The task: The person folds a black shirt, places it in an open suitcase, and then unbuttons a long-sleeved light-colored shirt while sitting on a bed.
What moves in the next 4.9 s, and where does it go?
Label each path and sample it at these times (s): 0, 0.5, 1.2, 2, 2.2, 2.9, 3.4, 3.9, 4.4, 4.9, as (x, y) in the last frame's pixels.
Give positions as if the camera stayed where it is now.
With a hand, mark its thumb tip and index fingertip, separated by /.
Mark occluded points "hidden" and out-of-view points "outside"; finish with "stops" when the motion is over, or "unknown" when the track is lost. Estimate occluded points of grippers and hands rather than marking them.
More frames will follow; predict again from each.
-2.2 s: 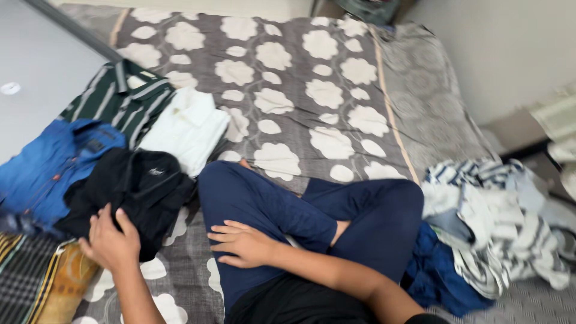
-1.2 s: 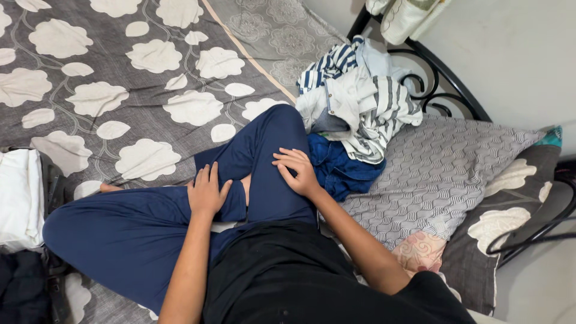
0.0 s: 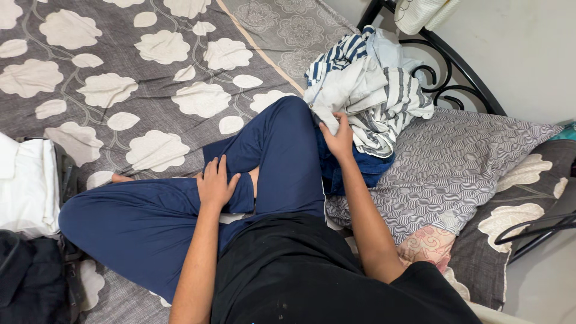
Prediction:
light grey long-sleeved button shirt: (345, 90) (339, 91) (311, 132) (291, 146) (292, 140) (236, 158) (208, 165) (232, 164) (202, 175) (218, 171)
left hand: (239, 175)/(222, 155) (238, 174)/(221, 154) (247, 204)/(221, 172) (201, 227)/(185, 231) (184, 220)/(165, 225) outside (62, 271)/(45, 271) (114, 239)/(106, 230) (126, 240)/(120, 233) (112, 249)/(110, 241)
right hand: (322, 124)/(335, 114) (306, 134)/(302, 122) (244, 212)/(231, 202) (224, 224)/(207, 209) (224, 209)/(219, 191) (204, 210)/(184, 192) (274, 132)/(270, 119) (300, 148)/(287, 138) (217, 196)/(214, 171) (245, 170)/(241, 157)

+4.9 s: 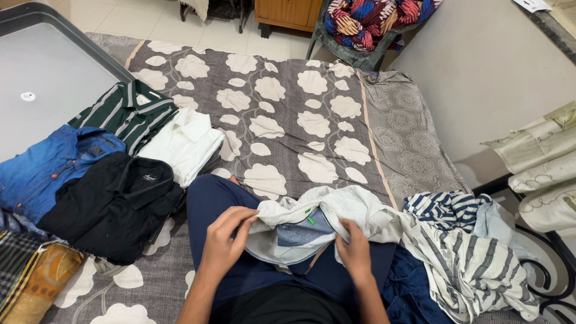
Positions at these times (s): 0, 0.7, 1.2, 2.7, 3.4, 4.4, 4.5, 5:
light grey long-sleeved button shirt: (320, 219) (342, 213) (345, 209) (340, 87) (318, 168) (305, 119) stops
left hand: (251, 218)/(255, 212) (293, 219)/(288, 211) (319, 230)/(319, 216) (175, 16)/(173, 11) (100, 83)/(105, 81) (267, 157)/(259, 155) (262, 159)/(257, 159) (257, 162)/(251, 162)
right hand: (337, 232)/(341, 220) (335, 236)/(333, 230) (329, 232)/(331, 223) (493, 17)/(501, 23) (404, 108)/(408, 104) (357, 166)/(369, 160) (365, 173)/(378, 170) (449, 158)/(460, 152)

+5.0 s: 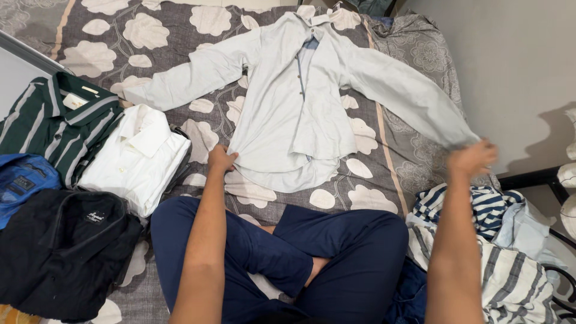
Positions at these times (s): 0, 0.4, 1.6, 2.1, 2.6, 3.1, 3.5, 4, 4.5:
light grey long-sleeved button shirt: (293, 101) (287, 105) (291, 129) (289, 129) (289, 130) (291, 127) (289, 141) (289, 150) (290, 152)
left hand: (236, 154)/(229, 154) (234, 156)/(225, 155) (283, 201)/(283, 189) (284, 200)/(286, 195) (280, 215)/(279, 211) (303, 208)/(299, 203) (308, 203)/(303, 196) (288, 183)/(285, 173) (286, 176)/(285, 174)
right hand: (462, 146)/(477, 138) (336, 157)/(348, 141) (308, 193)/(305, 182) (301, 188)/(303, 185) (305, 221)/(309, 216) (304, 192)/(314, 184) (303, 186)/(312, 185) (305, 178)/(308, 178) (303, 177)/(304, 175)

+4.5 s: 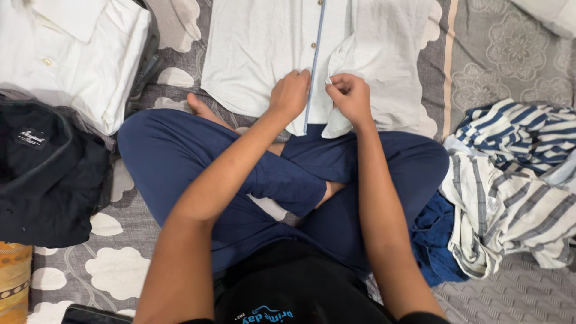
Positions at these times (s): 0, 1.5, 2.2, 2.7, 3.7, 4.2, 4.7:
light grey long-sleeved button shirt: (315, 47) (312, 62) stops
left hand: (306, 83)/(305, 80) (314, 77)/(316, 73) (319, 71)/(313, 79) (319, 69)/(315, 70) (319, 75)/(316, 69) (316, 81)/(312, 75) (314, 79)/(314, 73)

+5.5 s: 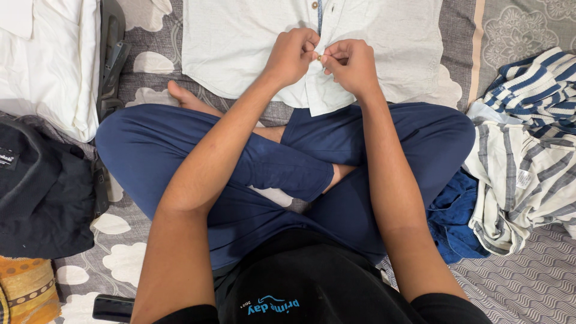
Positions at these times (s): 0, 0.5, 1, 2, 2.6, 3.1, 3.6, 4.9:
light grey long-sleeved button shirt: (315, 34) (317, 31) (323, 22) (327, 12) (316, 14) (316, 18) (315, 24) (315, 29)
left hand: (316, 52)/(316, 45) (316, 51)/(312, 39) (211, 42)/(199, 26) (215, 78)/(192, 46) (327, 82)/(310, 71) (318, 100)/(315, 59) (299, 111)/(304, 104) (315, 45)/(316, 24)
right hand: (323, 57)/(325, 58) (327, 56)/(328, 54) (458, 51)/(458, 53) (426, 89)/(431, 79) (324, 36)/(329, 34) (326, 40)/(337, 32) (334, 35)/(339, 27) (331, 37)/(334, 32)

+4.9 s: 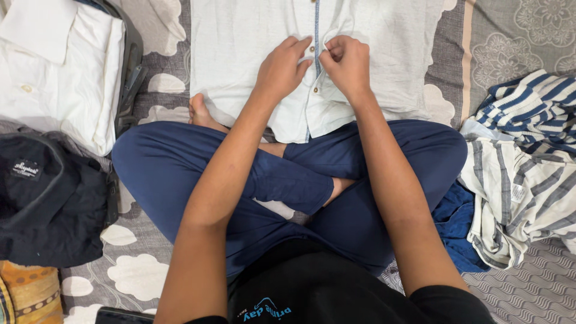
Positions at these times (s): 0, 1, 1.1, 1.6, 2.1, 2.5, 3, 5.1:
light grey long-sleeved button shirt: (311, 45) (315, 47) (314, 49) (315, 49) (314, 50) (314, 50) (315, 49) (311, 3)
left hand: (310, 60)/(311, 41) (316, 49)/(313, 45) (316, 48)/(313, 46) (318, 46)/(314, 45) (314, 47)/(315, 43) (314, 45)/(314, 41) (313, 45)/(314, 43) (326, 56)/(318, 54)
right hand: (325, 52)/(329, 48) (328, 47)/(327, 49) (328, 45)/(327, 47) (326, 45)/(325, 49) (322, 54)/(323, 48) (323, 48)/(322, 48) (323, 50)/(324, 44) outside

